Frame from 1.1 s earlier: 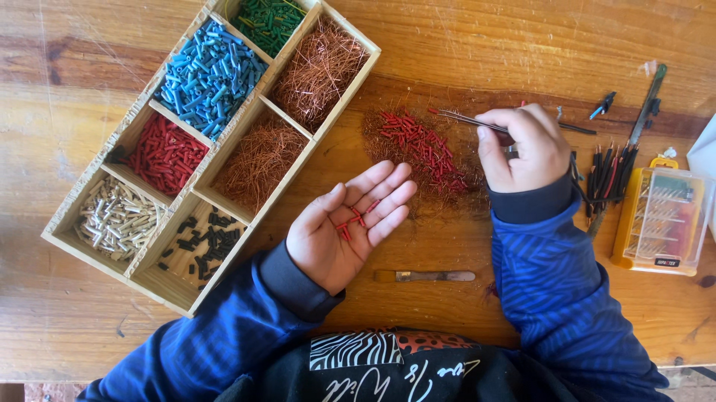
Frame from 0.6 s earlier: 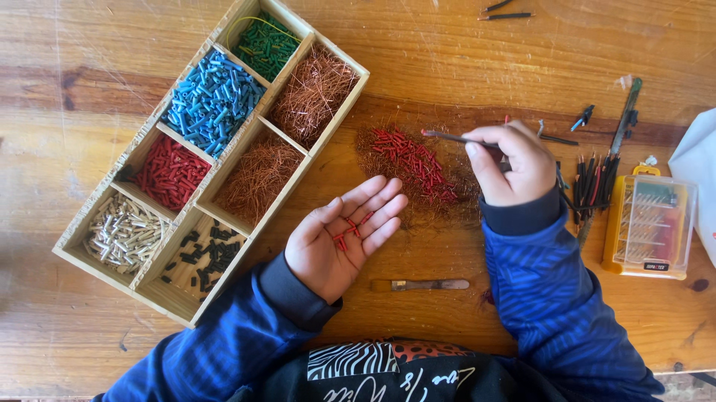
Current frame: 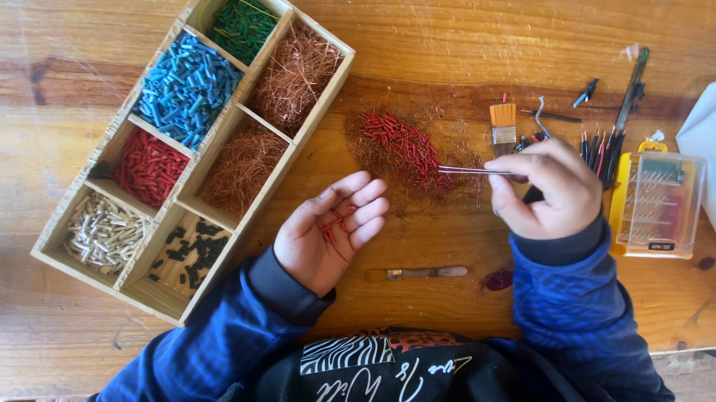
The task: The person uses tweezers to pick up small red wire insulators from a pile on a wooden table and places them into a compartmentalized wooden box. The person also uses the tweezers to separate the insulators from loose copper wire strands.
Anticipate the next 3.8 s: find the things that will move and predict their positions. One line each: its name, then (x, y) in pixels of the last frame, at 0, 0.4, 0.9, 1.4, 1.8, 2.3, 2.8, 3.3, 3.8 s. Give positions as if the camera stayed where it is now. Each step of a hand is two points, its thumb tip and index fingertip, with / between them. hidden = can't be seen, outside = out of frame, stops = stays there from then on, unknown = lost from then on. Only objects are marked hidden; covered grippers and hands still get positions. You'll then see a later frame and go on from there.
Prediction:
metal tweezers: (479, 171) (487, 179) (486, 184) (483, 180) (480, 175) (488, 188) (477, 226) (547, 160) (574, 170)
handful of red wire insulators: (335, 226) (333, 234) (343, 235) (357, 240) (359, 236) (360, 237) stops
small red insulator piece: hidden hidden (455, 188) (454, 174) (448, 168) (456, 189) (452, 242) hidden hidden
left hand: (331, 195)/(366, 178) (349, 210)/(369, 176) (347, 210)/(386, 181) (353, 203)/(396, 189) (355, 208)/(396, 191) (357, 208)/(397, 190) (368, 211)/(409, 196) (361, 214)/(402, 198) (362, 215)/(400, 197)
right hand: (499, 167)/(492, 162) (498, 177)/(493, 176) (502, 178)/(497, 176) (504, 184)/(499, 179) (488, 177)/(486, 171) (506, 185)/(503, 182) (489, 225)/(478, 215) (566, 163)/(568, 157) (563, 164)/(566, 161)

